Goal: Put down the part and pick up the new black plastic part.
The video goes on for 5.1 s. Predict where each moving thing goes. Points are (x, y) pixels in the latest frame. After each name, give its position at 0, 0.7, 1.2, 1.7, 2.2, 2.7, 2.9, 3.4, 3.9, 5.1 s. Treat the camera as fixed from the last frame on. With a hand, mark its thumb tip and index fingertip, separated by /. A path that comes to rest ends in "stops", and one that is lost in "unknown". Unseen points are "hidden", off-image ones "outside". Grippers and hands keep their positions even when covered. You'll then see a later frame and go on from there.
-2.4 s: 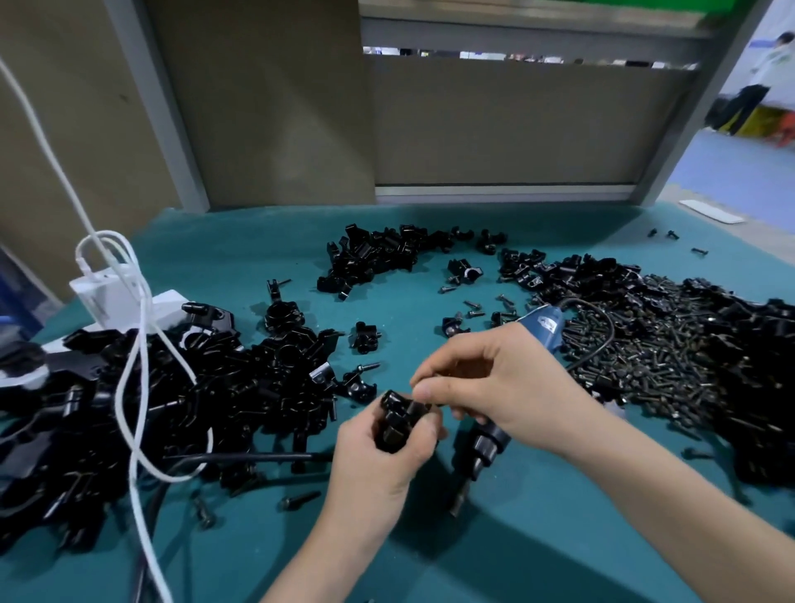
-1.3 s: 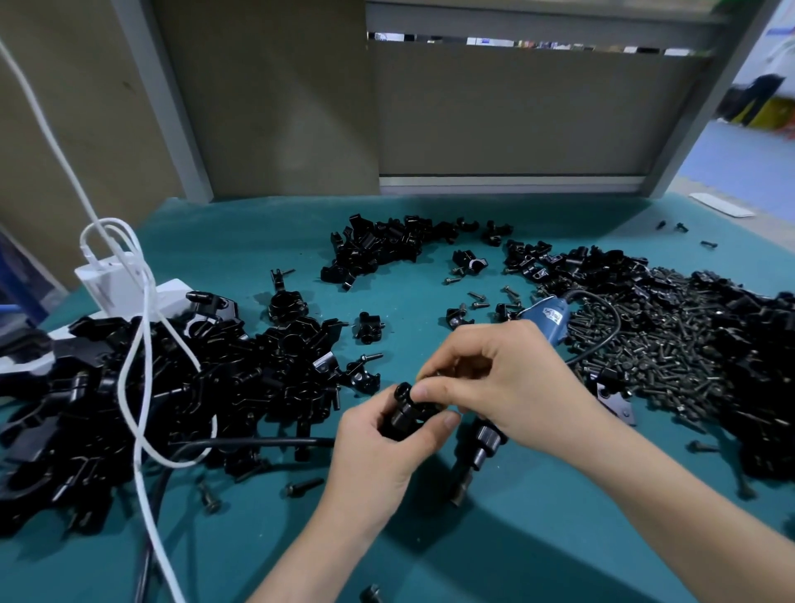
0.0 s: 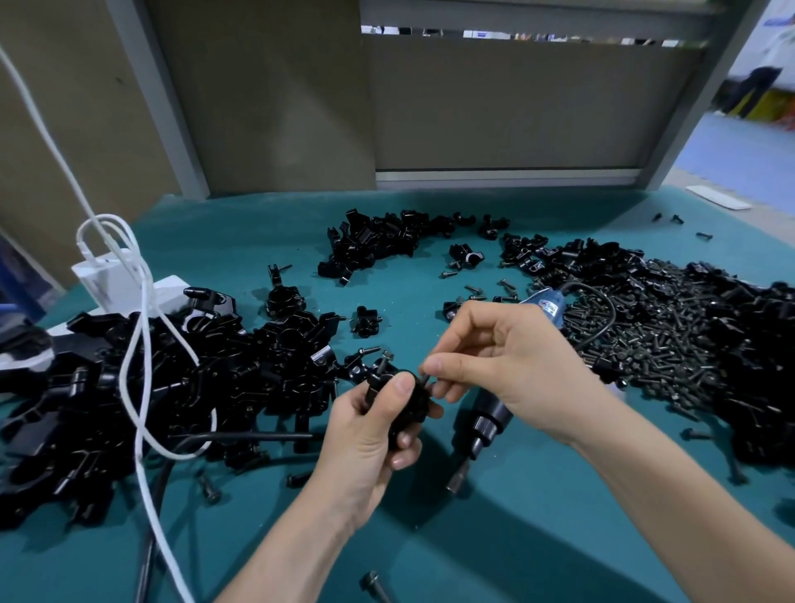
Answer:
blue electric screwdriver: (512, 369) (512, 369) (512, 369) (512, 369) (512, 369) (512, 369) (512, 369) (512, 369) (512, 369) (561, 247)
small metal screw: (429, 382) (423, 380) (432, 386) hidden hidden hidden hidden hidden (437, 402) hidden
left hand: (412, 377)/(430, 393) (412, 375)/(430, 397) (424, 388)/(424, 386) (445, 405)/(415, 403) (461, 414)/(421, 414) (462, 424)/(452, 415) (468, 426)/(452, 405) (453, 407)/(433, 404) (417, 379)/(424, 391) (443, 384)/(413, 402)
right hand: (424, 369)/(441, 365) (424, 389)/(431, 379) (434, 398)/(447, 387) (418, 383)/(404, 363) (424, 384)/(429, 383) (424, 385)/(423, 382) (421, 390)/(423, 387) (422, 387)/(420, 387) (428, 387)/(440, 382) (553, 191)/(547, 198)

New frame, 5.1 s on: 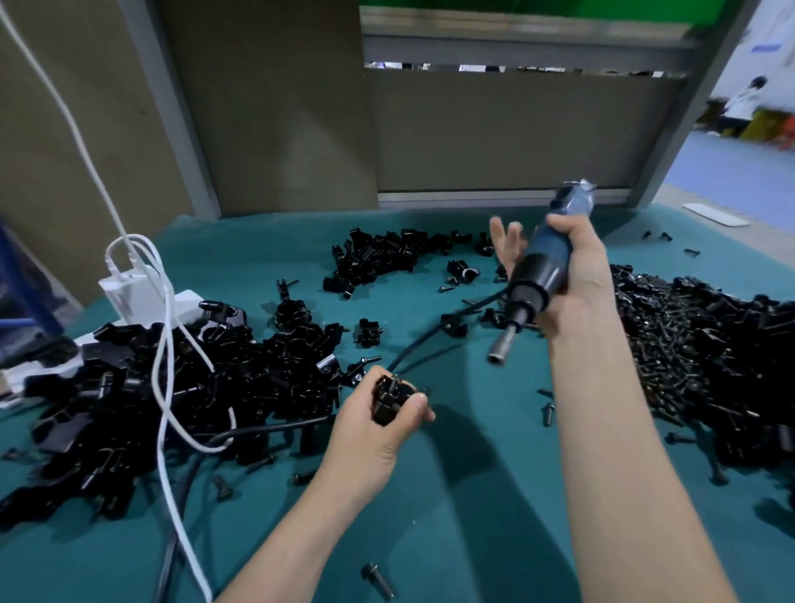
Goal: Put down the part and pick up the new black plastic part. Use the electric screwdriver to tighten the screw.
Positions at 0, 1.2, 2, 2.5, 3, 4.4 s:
black plastic clamp assembly: (391, 399) (400, 410) (409, 431) (405, 441) (392, 431) (387, 421)
blue electric screwdriver: (544, 261) (515, 270) (562, 279) (565, 282) (576, 263) (510, 264)
small metal screw: hidden hidden hidden hidden (416, 420) (404, 409)
left hand: (436, 385)/(410, 404) (433, 412)/(400, 416) (429, 398)/(449, 419) (440, 405)/(458, 432) (422, 403)/(413, 427) (406, 383)/(399, 410)
right hand: (534, 212)/(531, 218) (512, 213)/(519, 224) (589, 213)/(569, 195) (598, 203)/(579, 182) (589, 200)/(579, 198) (505, 204)/(504, 214)

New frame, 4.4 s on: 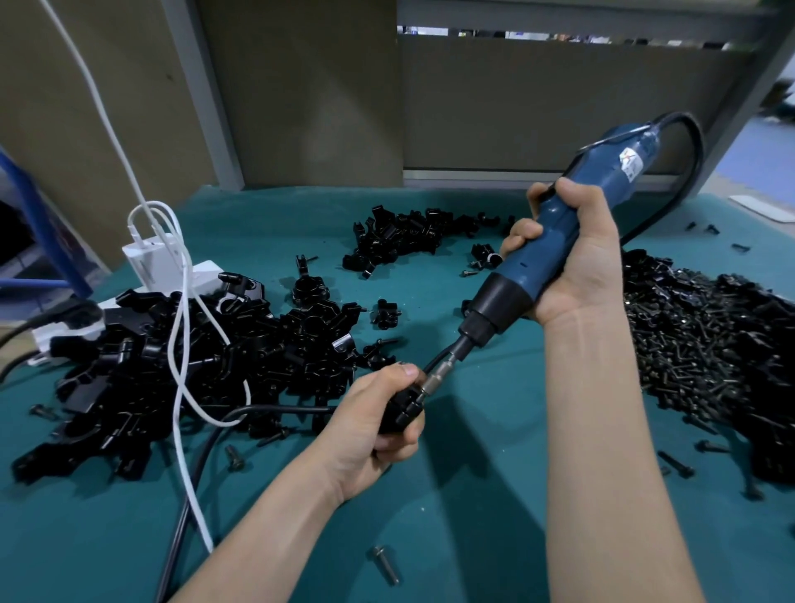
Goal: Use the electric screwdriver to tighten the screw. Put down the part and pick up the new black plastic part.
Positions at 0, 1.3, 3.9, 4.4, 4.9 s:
blue electric screwdriver: (544, 251) (531, 253) hidden hidden (543, 345)
black plastic clamp half: hidden hidden hidden (634, 282) (577, 274)
left hand: (424, 371)/(415, 397) (414, 371)/(408, 401) outside (635, 290)/(630, 273) (481, 193)/(488, 201)
right hand: (545, 185)/(542, 195) (527, 190)/(530, 199) unknown

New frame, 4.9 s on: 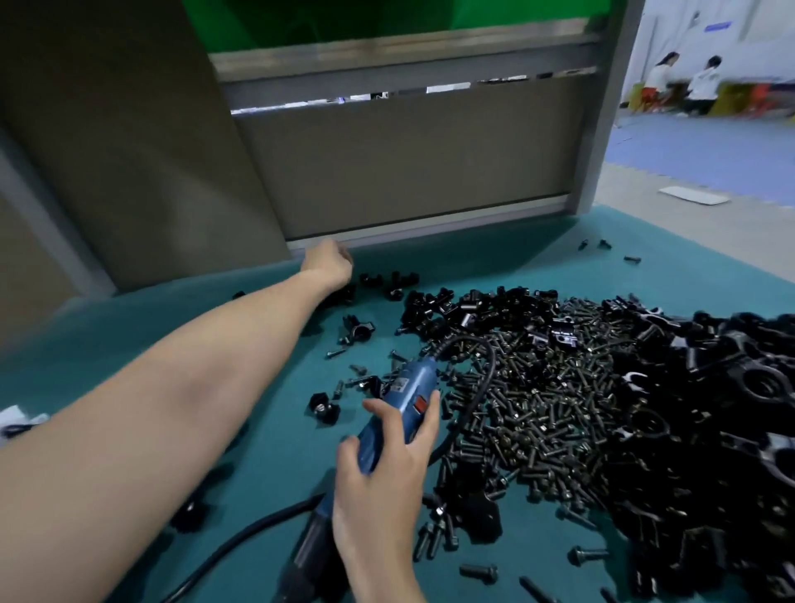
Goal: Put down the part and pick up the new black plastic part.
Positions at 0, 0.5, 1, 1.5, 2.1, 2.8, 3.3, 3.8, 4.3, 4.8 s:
blue electric screwdriver: (368, 454) (368, 446) (356, 472) (367, 462) (341, 508) stops
black plastic clamp half: (442, 335) (363, 342) (272, 351) (297, 343) (248, 510) outside outside (240, 501) (227, 535) (205, 559)
black plastic clamp cap: hidden hidden hidden (319, 312) (288, 425) (215, 527) (238, 529) (283, 485) (266, 515) (237, 527)
left hand: (336, 261)/(351, 266) (346, 298)/(335, 296) (305, 313)/(310, 314) (318, 315)/(324, 308) (244, 389)/(312, 422) (77, 495)/(202, 398) (176, 528)/(211, 443) (234, 537)/(212, 497) (228, 545)/(221, 502) (221, 556)/(219, 509)
right hand: (342, 426)/(351, 396) (338, 431)/(342, 405) (348, 428)/(353, 402) (350, 435)/(348, 408) (298, 430)/(286, 415) (196, 572)/(223, 558) (188, 583)/(204, 521) (290, 492)/(256, 470) (271, 501)/(247, 497) (216, 565)/(212, 489)

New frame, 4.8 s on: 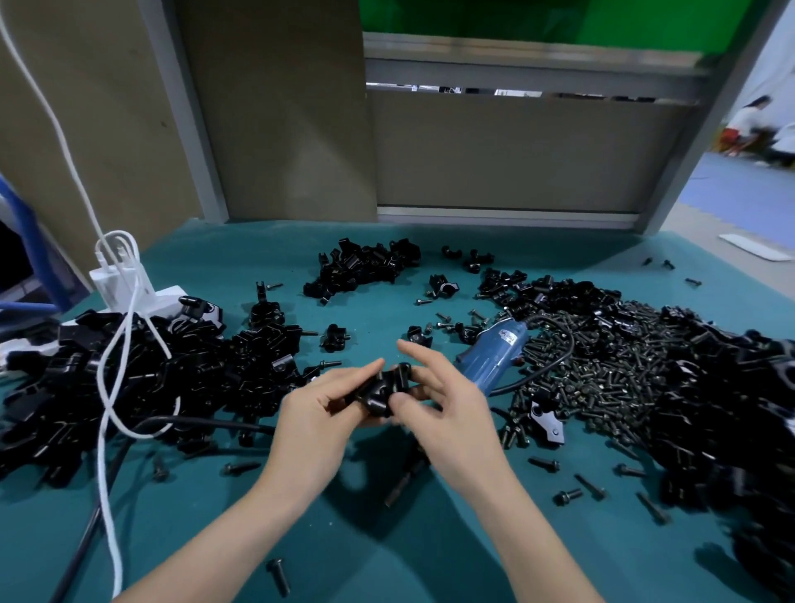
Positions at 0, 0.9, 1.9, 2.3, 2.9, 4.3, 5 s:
black plastic clamp half: (373, 395) (372, 412) (381, 417) stops
black plastic clamp cap: (395, 380) (378, 399) (386, 405) stops
left hand: (368, 405)/(388, 365) (368, 428)/(375, 389) (374, 435)/(380, 400) (374, 432)/(380, 397) (376, 431)/(381, 407) (375, 429)/(382, 396) (372, 428)/(378, 392)
right hand: (385, 397)/(387, 349) (380, 415)/(376, 390) (394, 426)/(391, 383) (612, 329)/(597, 326) (662, 345)/(632, 343) (654, 358)/(643, 368) (660, 374)/(651, 379)

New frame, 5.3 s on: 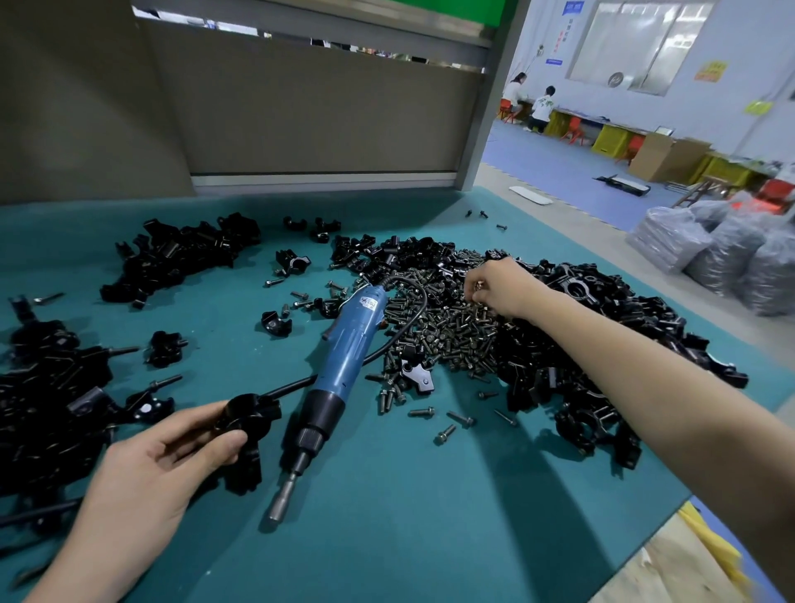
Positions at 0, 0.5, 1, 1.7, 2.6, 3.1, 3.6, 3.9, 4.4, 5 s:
black plastic clamp half: (246, 424) (248, 422) (246, 422) (246, 422) (252, 426) (232, 437) (242, 430) (249, 427) stops
black plastic clamp cap: (251, 408) (253, 406) (251, 408) (251, 407) (256, 410) (238, 424) (246, 418) (251, 415) stops
small metal screw: hidden hidden hidden hidden (433, 334) (232, 419) stops
left hand: (239, 445)/(242, 401) (241, 444)/(241, 413) (234, 446)/(239, 401) (229, 442)/(230, 399) (251, 442)/(246, 412) (260, 439)/(245, 423) (261, 436)/(242, 439) (260, 441)/(249, 421) (250, 446)/(243, 415) (256, 442)/(249, 415)
right hand: (475, 294)/(469, 299) (467, 327)/(464, 330) (479, 336)/(441, 318) (497, 355)/(480, 358) (433, 335)/(431, 333) (254, 402)/(234, 411) (215, 429)/(210, 423) (239, 373)/(210, 373) (265, 375)/(252, 371) (272, 388)/(266, 380)

